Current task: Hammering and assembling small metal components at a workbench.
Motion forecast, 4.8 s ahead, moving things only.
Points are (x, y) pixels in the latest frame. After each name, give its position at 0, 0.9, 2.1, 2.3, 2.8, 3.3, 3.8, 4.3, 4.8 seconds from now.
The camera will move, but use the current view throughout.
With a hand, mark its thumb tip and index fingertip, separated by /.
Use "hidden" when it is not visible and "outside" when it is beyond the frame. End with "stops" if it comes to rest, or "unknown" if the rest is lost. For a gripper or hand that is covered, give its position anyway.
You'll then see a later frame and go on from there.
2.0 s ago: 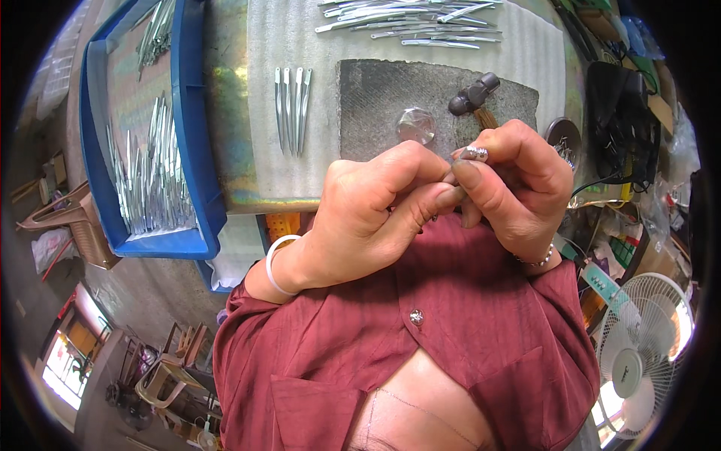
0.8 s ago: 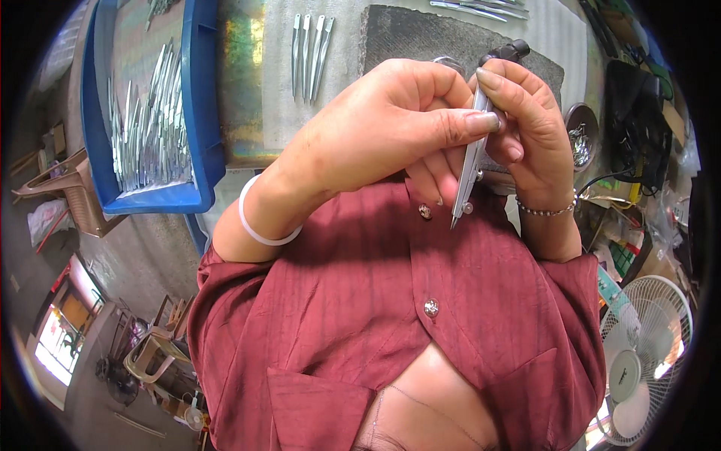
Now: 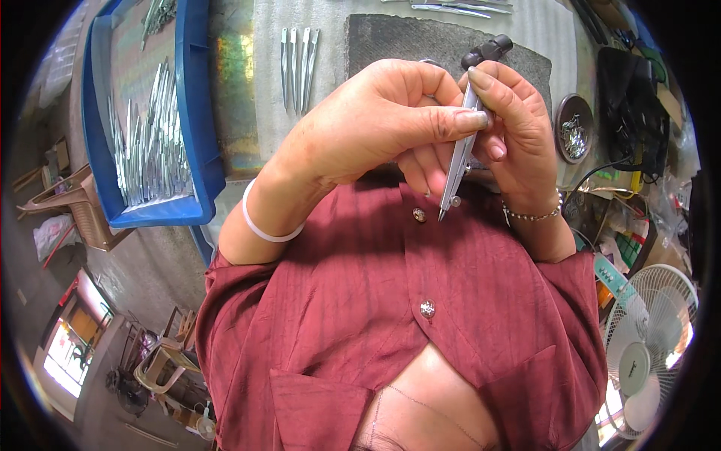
ball-peen hammer with wooden handle: (490, 56) (490, 56) (509, 83) (508, 81) (507, 91) (542, 88) (573, 115) (653, 293) (547, 104)
metal compass leg with thumbscrew: (463, 149) (577, 86) (557, 45) stops
slim tapered metal compass leg: (456, 150) (388, 73) (379, 57) (376, 58) (377, 56) (452, 103) (458, 102) (457, 101) (346, 25)
left hand: (481, 113)/(464, 124) (416, 118)/(398, 88) (410, 81)/(412, 67) (412, 78)/(414, 66) (413, 77)/(413, 66) (418, 97)/(443, 78) (426, 99)/(438, 88) (430, 100)/(438, 93) (377, 34)/(404, 42)
right hand: (485, 72)/(475, 88) (591, 34)/(575, 39) (527, 132)/(524, 89) (525, 132)/(526, 93) (526, 131)/(519, 94) (501, 123)/(506, 84) (552, 174)/(564, 112) (593, 256)/(591, 217) (550, 136)/(556, 95)

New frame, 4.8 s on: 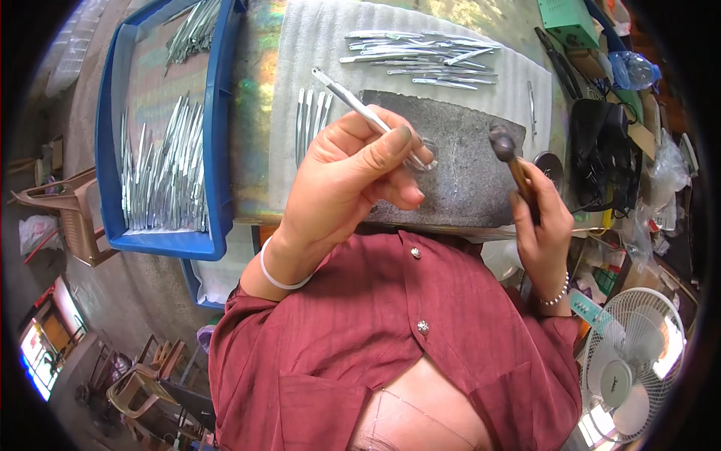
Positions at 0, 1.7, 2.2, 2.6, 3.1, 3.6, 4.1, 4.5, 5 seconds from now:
ball-peen hammer with wooden handle: (516, 171) (491, 163) stops
metal compass leg with thumbscrew: (532, 109) (471, 173) (469, 173) (448, 202) (460, 213) (549, 129) (538, 108) stops
slim tapered metal compass leg: (370, 115) (456, 181) (457, 179) (442, 203) (454, 216) (434, 181) (392, 167) (423, 196) (404, 218)
left hand: (392, 128)/(410, 133) (440, 195)/(448, 178) (445, 194)/(448, 185) (456, 176)/(449, 182) (484, 186)/(462, 198) (443, 179)/(436, 182) (368, 160)/(369, 149) (406, 218)/(405, 207) (406, 232)/(399, 229)
right hand: (518, 196)/(524, 162) (470, 180)/(471, 168) (462, 182)/(466, 172) (463, 135)/(466, 152) (475, 143)/(475, 158) (570, 98)/(559, 108) (488, 158)/(483, 120) (430, 199)/(424, 187) (411, 183)/(403, 187)

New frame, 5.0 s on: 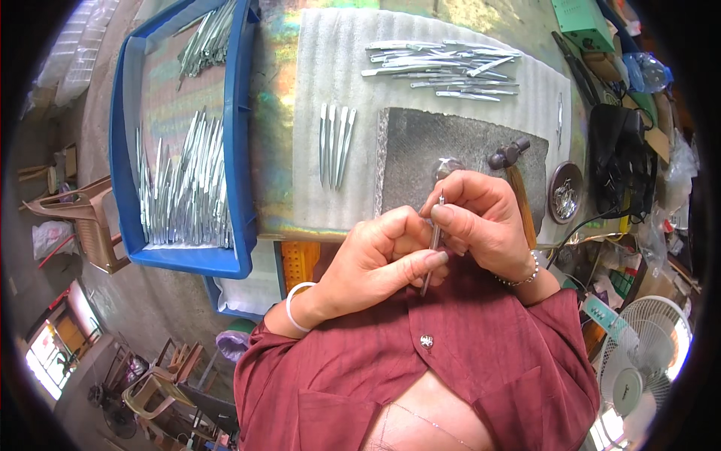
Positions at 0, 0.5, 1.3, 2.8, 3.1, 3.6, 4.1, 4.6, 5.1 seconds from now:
slim tapered metal compass leg: (434, 242) (429, 240) (426, 242) (424, 235) (423, 236) (422, 218) (286, 188) (316, 139) (320, 138)
left hand: (434, 255)/(428, 252) (432, 249)/(434, 239) (435, 254)/(414, 249) (435, 249)/(412, 237) (433, 248)/(412, 239) (413, 243)/(409, 228) (286, 182)/(289, 168) (324, 125)/(309, 111) (398, 68)/(399, 53)
right hand: (441, 209)/(433, 211) (434, 201)/(422, 204) (433, 203)/(419, 204) (436, 197)/(424, 200) (433, 195)/(425, 200) (437, 188)/(434, 193) (469, 208)/(459, 193) (518, 200)/(528, 171) (520, 212)/(527, 180)

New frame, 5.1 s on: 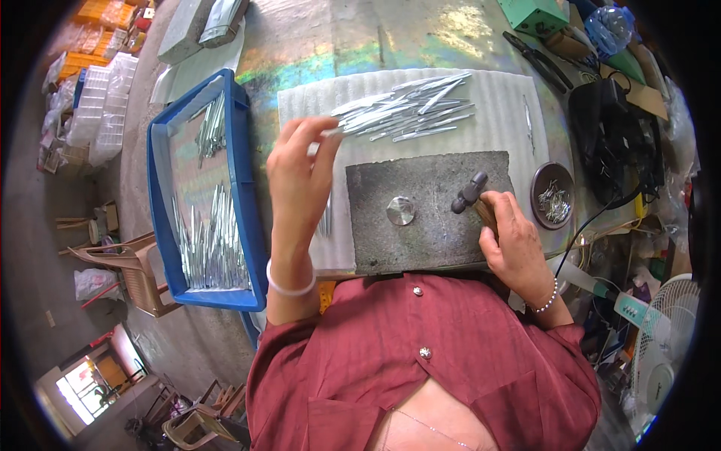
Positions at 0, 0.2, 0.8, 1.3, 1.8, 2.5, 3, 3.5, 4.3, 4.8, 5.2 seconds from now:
ball-peen hammer with wooden handle: (482, 210) (484, 208) (486, 206) (573, 183) (562, 186) (576, 187) (509, 208) (450, 218) (448, 208) (421, 205) (438, 198)
slim tapered metal compass leg: hidden hidden (395, 65) (352, 214) (356, 225) (364, 226) (371, 219) (371, 219) (357, 224) (341, 203) (357, 207)
tiny metal needle pin: hidden hidden hidden hidden hidden hidden (482, 228) (419, 247) (403, 245) hidden hidden
left hand: (338, 135)/(336, 122) (384, 86)/(387, 78) (374, 71)/(370, 70) (328, 213)/(326, 206) (364, 227)/(364, 218) (372, 233)/(374, 225) (393, 241)/(398, 227) (393, 232)/(400, 229) (373, 230)/(387, 230) (377, 212)/(377, 206) (390, 215)/(389, 212)
right hand: (491, 228)/(489, 196) (489, 222)/(488, 193) (488, 216)/(491, 198) (564, 191)/(569, 179) (558, 194)/(566, 192) (562, 191)/(563, 190) (495, 229)/(488, 215) (431, 253)/(428, 233) (425, 232)/(425, 213) (413, 219)/(414, 189) (442, 216)/(433, 191)

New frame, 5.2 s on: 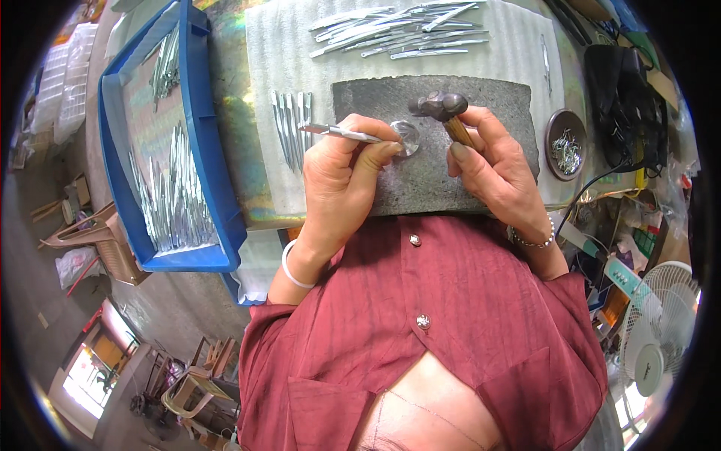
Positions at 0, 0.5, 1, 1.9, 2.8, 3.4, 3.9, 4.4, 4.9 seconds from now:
ball-peen hammer with wooden handle: (455, 127) (468, 124) (475, 121) (386, 211) (439, 245) (472, 276) (481, 119) (474, 117) (474, 117)
metal compass leg with thumbscrew: (546, 63) (546, 63) (546, 63) (546, 63) (546, 63) (546, 63) (546, 63) (546, 63) (561, 55)
slim tapered metal compass leg: (349, 134) (352, 136) (393, 164) (428, 160) (425, 153) (434, 154) (293, 120) (312, 117) (350, 135)
tiny metal needle pin: hidden hidden hidden hidden hidden hidden (366, 149) (378, 164) hidden
left hand: (391, 145)/(392, 141) (394, 145)/(392, 141) (393, 151)/(405, 142) (403, 157)/(404, 150) (405, 155)/(408, 152) (408, 153)/(408, 152) (331, 127)/(355, 128) (344, 129)/(346, 97) (380, 163)/(376, 132)
right hand: (459, 149)/(447, 118) (457, 153)/(451, 118) (464, 153)/(456, 105) (502, 200)/(516, 115) (543, 288)/(560, 231) (586, 346)/(601, 323) (512, 142)/(512, 104) (555, 63)/(560, 48) (567, 72)/(564, 61)

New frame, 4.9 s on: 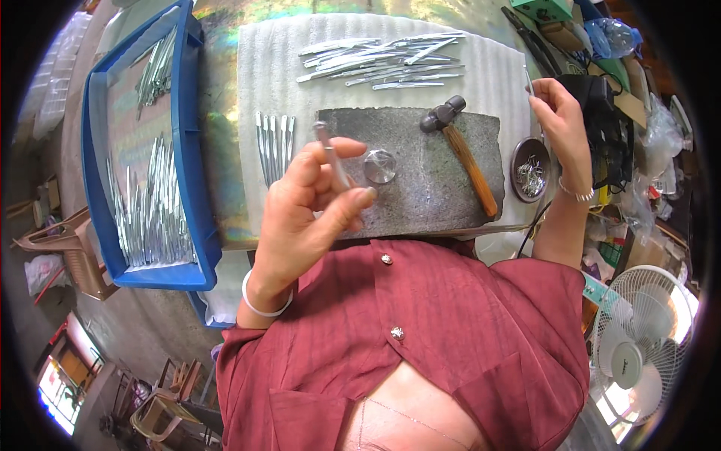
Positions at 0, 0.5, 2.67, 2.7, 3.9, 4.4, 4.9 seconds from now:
metal compass leg with thumbscrew: (530, 86) (421, 207) (404, 248) (407, 248) (540, 128) (522, 108) (522, 108)
slim tapered metal compass leg: (335, 160) (393, 184) (408, 233) (410, 234) (403, 184) (379, 179) (409, 212)
tiny metal needle pin: hidden hidden (403, 285) (404, 284) (427, 254) (440, 189) hidden
left hand: (362, 187)/(359, 159) (384, 207)/(392, 173) (425, 210)/(412, 212) (426, 211)/(414, 212) (413, 190)/(403, 175) (360, 175)/(359, 164) (397, 233)/(394, 218)
right hand: (534, 101)/(532, 90) (440, 180)/(426, 174) (423, 160)/(422, 171) (425, 160)/(423, 172) (548, 86)/(540, 91) (458, 182)/(449, 144) (414, 203)/(408, 198)

